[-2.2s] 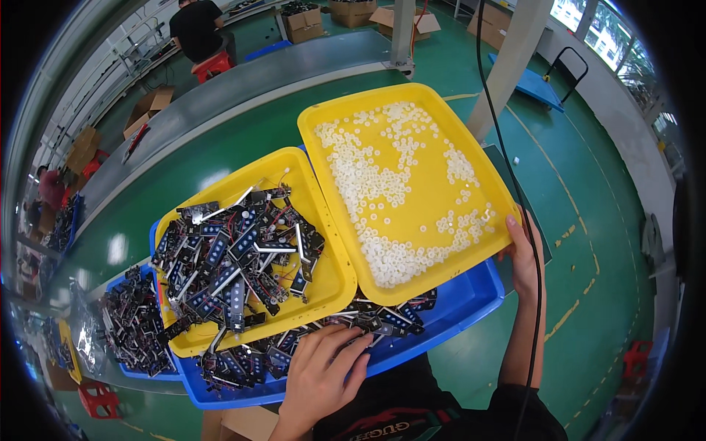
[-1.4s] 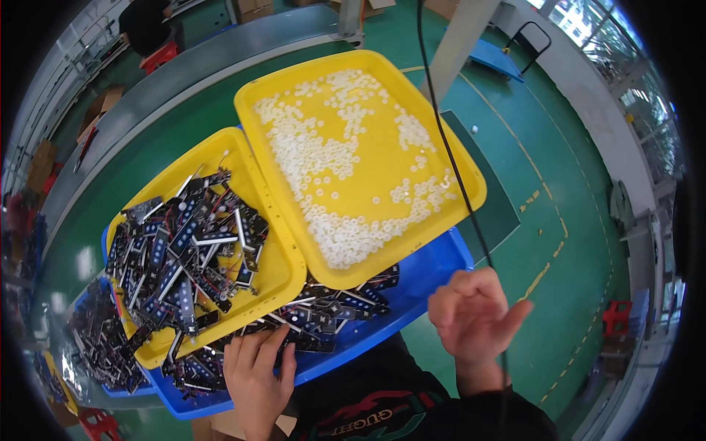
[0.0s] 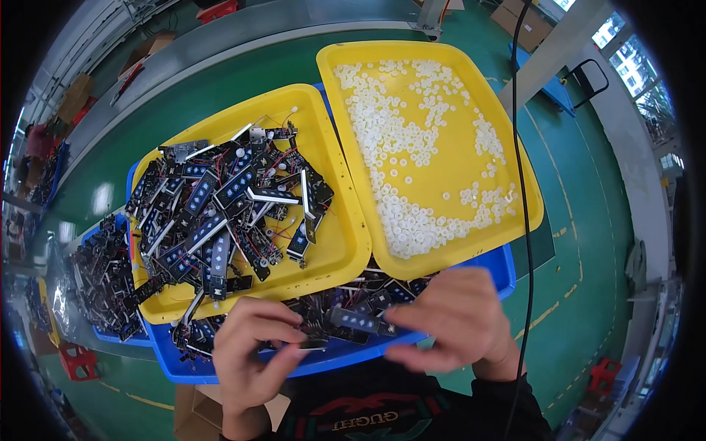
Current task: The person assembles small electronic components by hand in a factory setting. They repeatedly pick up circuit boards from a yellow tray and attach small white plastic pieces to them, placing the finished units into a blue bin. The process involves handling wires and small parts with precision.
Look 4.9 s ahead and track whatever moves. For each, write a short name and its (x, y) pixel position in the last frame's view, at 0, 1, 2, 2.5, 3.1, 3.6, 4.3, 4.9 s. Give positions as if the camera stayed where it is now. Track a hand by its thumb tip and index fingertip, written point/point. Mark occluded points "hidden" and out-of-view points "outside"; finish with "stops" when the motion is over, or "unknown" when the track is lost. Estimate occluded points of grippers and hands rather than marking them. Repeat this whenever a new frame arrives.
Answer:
black circuit board with display and wires: (302, 343) (296, 328) (336, 349) (347, 353) (322, 336) (283, 309) (231, 268) (255, 274)
small white plastic cap: hidden (442, 197) (353, 320) (353, 324) (360, 322) (367, 331) hidden hidden
left hand: (307, 343)/(294, 330) (298, 362)/(263, 306) (337, 328)/(335, 312) (351, 335)/(348, 324) (348, 329)/(340, 313) (350, 339)/(346, 328) (243, 266)/(228, 244) (350, 327)/(358, 299)
right hand: (396, 322)/(401, 306) (447, 207)/(449, 193) (365, 329)/(355, 309) (357, 336)/(341, 307) (363, 330)/(353, 309) (362, 337)/(355, 320) (436, 225)/(442, 203) (463, 221)/(469, 216)

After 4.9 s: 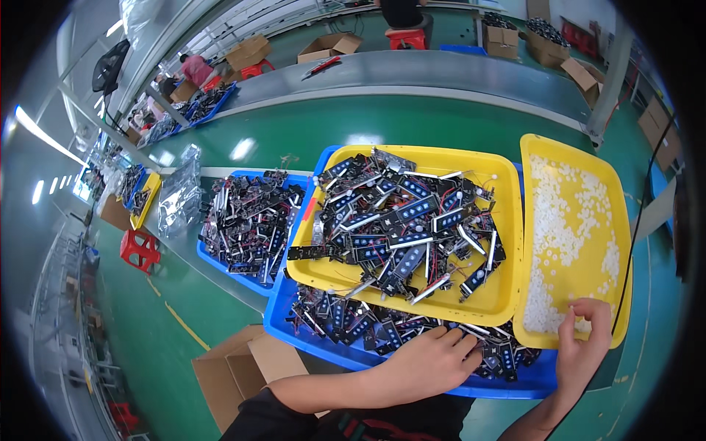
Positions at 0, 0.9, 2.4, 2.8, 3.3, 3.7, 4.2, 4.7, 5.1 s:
black circuit board with display and wires: hidden (449, 323) (444, 375) (425, 292) (474, 279) stops
small white plastic cap: (571, 308) (490, 347) (483, 350) (457, 277) hidden hidden hidden hidden hidden
left hand: (455, 366)/(474, 347) (439, 344)/(457, 308) (468, 352)/(477, 334) (432, 308)/(437, 281) (434, 353)/(457, 338) (458, 349)/(469, 327) (464, 351)/(472, 328) (458, 355)/(462, 335) (448, 361)/(454, 337)
right hand: (574, 318)/(580, 315) (485, 351)/(497, 338) (480, 353)/(493, 338) (540, 320)/(557, 301) (545, 319)/(555, 307) (548, 318)/(554, 315) (562, 314)/(569, 311) (571, 325)/(579, 318) (557, 328)/(569, 311)

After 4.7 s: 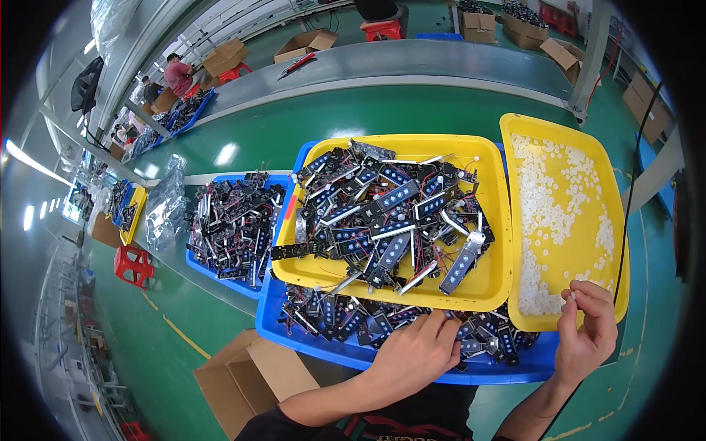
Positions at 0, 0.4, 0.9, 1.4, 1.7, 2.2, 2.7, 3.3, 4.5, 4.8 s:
black circuit board with display and wires: hidden (452, 336) (419, 337) (435, 315) (427, 329) (427, 328) (431, 326) (431, 320) (494, 229) (494, 229)
small white plastic cap: (572, 294) (563, 299) (490, 337) (472, 336) (479, 321) (462, 328) (469, 331) (487, 314) hidden hidden
left hand: (454, 343)/(456, 322) (443, 350)/(447, 325) (414, 348)/(430, 329) (442, 337)/(435, 328) (448, 339)/(446, 326) (451, 341)/(442, 333) (448, 342)/(451, 328) (453, 332)/(456, 311) (321, 414)/outside (359, 436)/outside
right hand: (568, 304)/(576, 297) (553, 308)/(565, 291) (491, 339)/(497, 327) (475, 337)/(480, 325) (480, 326)/(487, 308) (471, 342)/(467, 320) (464, 338)/(478, 322) (482, 333)/(506, 315) (569, 292)/(580, 276) (554, 289)/(564, 283)

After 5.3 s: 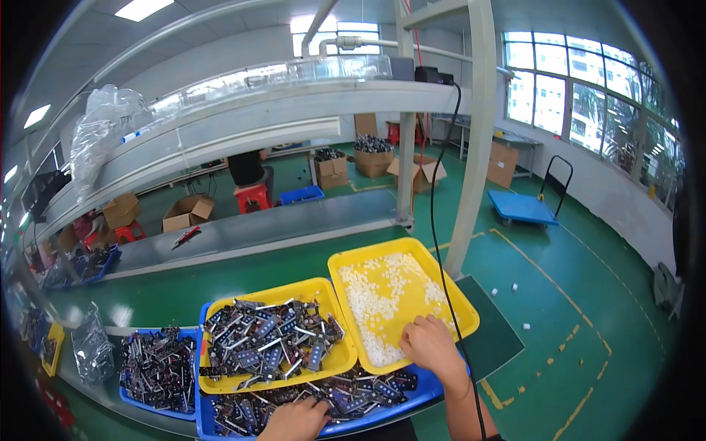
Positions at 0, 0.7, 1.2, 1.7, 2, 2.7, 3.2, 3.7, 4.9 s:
black circuit board with display and wires: hidden hidden hidden hidden hidden (315, 399) (323, 390) (309, 392) (291, 394)
small white plastic cap: hidden hidden hidden hidden (383, 384) hidden hidden hidden (336, 388)
left hand: (326, 421)/(322, 410) (322, 417)/(329, 404) (331, 416)/(331, 405) (334, 421)/(330, 417) (328, 424)/(326, 419) (305, 411)/(292, 405) (295, 397)/(313, 378) (311, 395)/(302, 384) (317, 394)/(287, 391)
right hand: (405, 340)/(410, 340) (408, 345)/(406, 340) (409, 344)/(405, 337) (396, 349)/(401, 342) (376, 391)/(388, 382) (329, 409)/(331, 390) (331, 394)/(325, 403) (332, 396)/(322, 391) (335, 398)/(335, 382)

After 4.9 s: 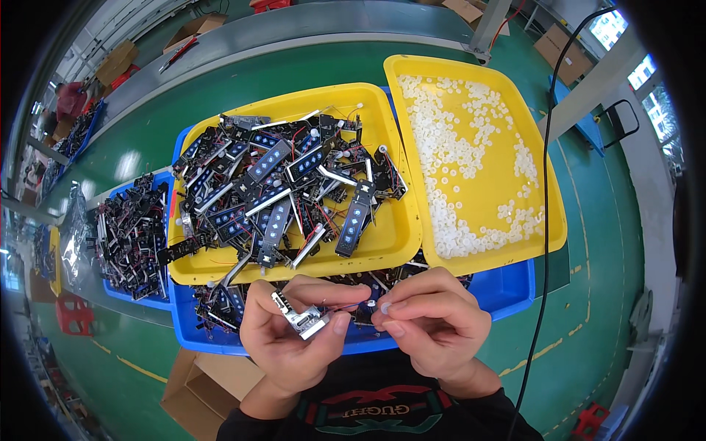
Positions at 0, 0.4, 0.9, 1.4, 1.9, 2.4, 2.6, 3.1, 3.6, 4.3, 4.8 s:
black circuit board with display and wires: (302, 316) (314, 339) (323, 340) (291, 244) (290, 205) stops
black circuit board with display and wires: hidden hidden hidden hidden hidden hidden hidden hidden hidden (330, 301) (288, 304)
small white plastic cap: (385, 309) (378, 312) (385, 313) (323, 238) hidden hidden hidden hidden hidden hidden hidden
left hand: (348, 314)/(296, 308) (363, 321)/(309, 325) (364, 325)/(314, 327) (313, 250)/(292, 236) (349, 319)/(363, 302) (334, 316)/(347, 301) (333, 315)/(346, 297) (325, 321)/(338, 303) (331, 320)/(332, 309) (335, 316)/(337, 282) (293, 309)/(280, 279)
right hand: (378, 323)/(387, 303) (376, 320)/(378, 302) (382, 325)/(382, 303) (439, 251)/(448, 230) (459, 235)/(464, 226) (478, 228)/(476, 217) (489, 221)/(487, 203) (487, 223)/(487, 204) (492, 227)/(487, 214) (490, 229)/(491, 213) (494, 230)/(498, 216)

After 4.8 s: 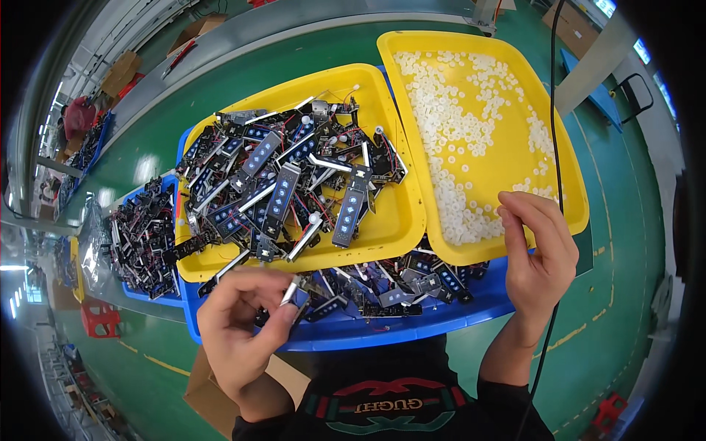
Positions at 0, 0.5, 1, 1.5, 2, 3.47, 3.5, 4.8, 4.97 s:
black circuit board with display and wires: (288, 299) (313, 293) (320, 285) (334, 283) (325, 293) (314, 294) (311, 294) (219, 238) (245, 171)
small white plastic cap: hidden (474, 235) (387, 301) (379, 292) hidden (364, 287) (363, 285) hidden hidden
left hand: (293, 303)/(279, 273) (291, 287)/(288, 227) (315, 298)/(288, 218) (358, 301)/(293, 255) (373, 304)/(308, 278) (358, 289)/(292, 277) (357, 288)/(289, 278) (268, 220)/(211, 185) (283, 167)/(247, 111)
right hand: (508, 212)/(510, 197) (471, 245)/(479, 229) (389, 313)/(383, 291) (375, 305)/(376, 278) (392, 298)/(381, 282) (369, 297)/(367, 275) (368, 298)/(365, 275) (474, 223)/(485, 195) (473, 223)/(488, 195)

